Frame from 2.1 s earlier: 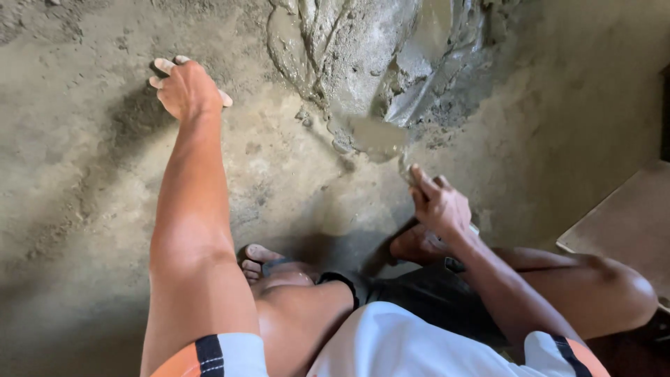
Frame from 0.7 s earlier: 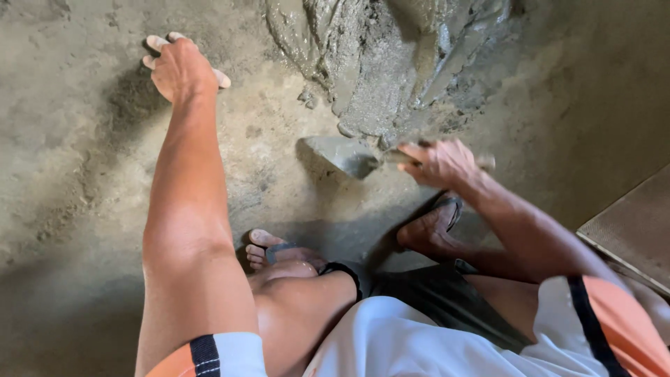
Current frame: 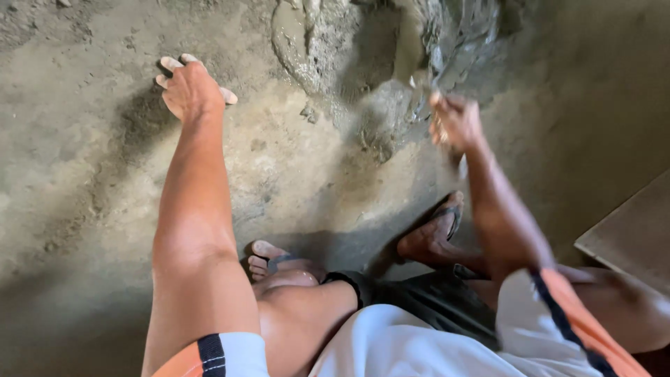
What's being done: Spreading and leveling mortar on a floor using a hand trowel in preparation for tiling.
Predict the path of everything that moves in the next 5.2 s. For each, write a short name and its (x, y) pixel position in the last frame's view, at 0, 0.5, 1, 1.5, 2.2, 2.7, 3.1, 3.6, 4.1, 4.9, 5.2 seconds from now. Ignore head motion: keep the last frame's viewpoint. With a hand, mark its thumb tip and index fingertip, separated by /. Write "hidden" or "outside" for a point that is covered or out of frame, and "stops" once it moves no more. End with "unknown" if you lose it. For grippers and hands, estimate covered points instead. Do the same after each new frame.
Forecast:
metal hand trowel with wooden handle: (421, 75) (314, 100) (395, 45) (330, 55) (394, 29) (330, 60) (336, 43) (340, 86) (398, 74) (403, 95) (374, 195)
left hand: (202, 83)/(191, 71) (203, 82)/(195, 75) (198, 82)/(191, 67) (215, 90)/(196, 73) (198, 83)/(192, 70) (200, 85)/(185, 63) (197, 80)/(184, 65) (201, 81)/(184, 64) (197, 85)/(199, 82) (197, 76)/(182, 63) (200, 81)/(182, 63)
right hand: (434, 98)/(427, 106) (356, 99)/(361, 108) (410, 63)/(410, 81) (350, 78)/(352, 91) (407, 52)/(406, 65) (345, 83)/(346, 95) (347, 67)/(347, 76) (359, 112)/(358, 109) (407, 102)/(402, 106) (421, 120)/(425, 132) (408, 199)/(409, 185)

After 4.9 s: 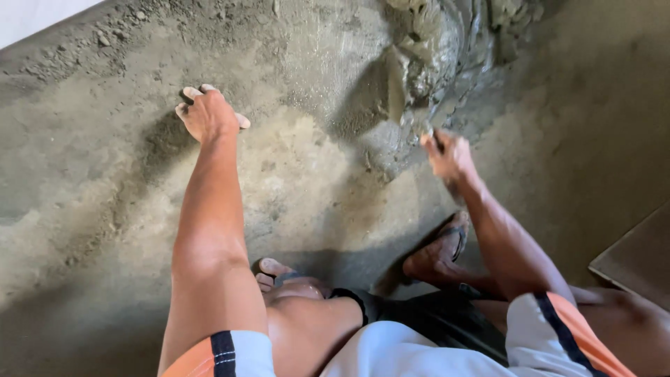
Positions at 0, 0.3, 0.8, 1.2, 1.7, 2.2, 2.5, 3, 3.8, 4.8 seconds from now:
metal hand trowel with wooden handle: (406, 115) (380, 210) (444, 97) (468, 44) (451, 85) (405, 92) (367, 98) (376, 109) (376, 135) (361, 112)
left hand: (215, 102)/(203, 91) (219, 107)/(203, 91) (221, 113)/(200, 94) (214, 106)/(214, 107) (220, 108)/(216, 108) (221, 104)/(210, 99) (224, 110)/(212, 102) (223, 107)/(205, 87) (222, 112)/(225, 112) (226, 114)/(205, 90)
right hand: (424, 139)/(428, 150) (414, 215)/(414, 201) (462, 107)/(471, 96) (506, 57)/(528, 72) (476, 96)/(491, 94) (432, 116)/(439, 99) (399, 122)/(403, 101) (413, 143)/(413, 124) (425, 149)/(421, 143) (382, 141)/(383, 139)

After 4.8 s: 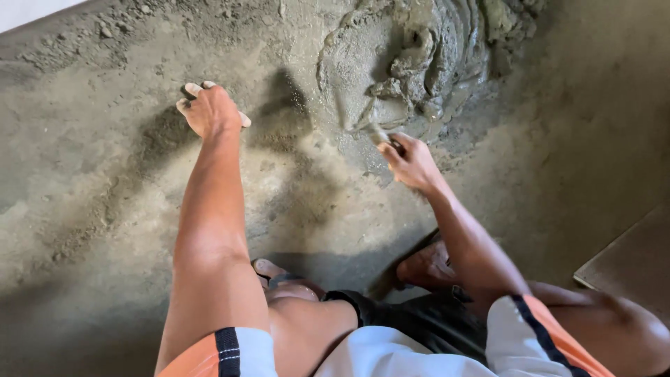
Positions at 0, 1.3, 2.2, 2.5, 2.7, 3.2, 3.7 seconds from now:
metal hand trowel with wooden handle: (361, 117) (435, 94) (396, 94) (447, 66) (431, 57) (462, 80) (409, 127)
left hand: (227, 114)/(206, 89) (219, 106)/(209, 95) (222, 107)/(212, 96) (220, 108)/(209, 92) (222, 110)/(209, 95) (223, 109)/(208, 93) (224, 116)/(214, 102)
right hand: (382, 146)/(382, 144) (457, 126)/(463, 127) (411, 143)/(412, 126) (470, 114)/(468, 88) (438, 110)/(443, 94) (491, 129)/(494, 105) (451, 162)/(441, 132)

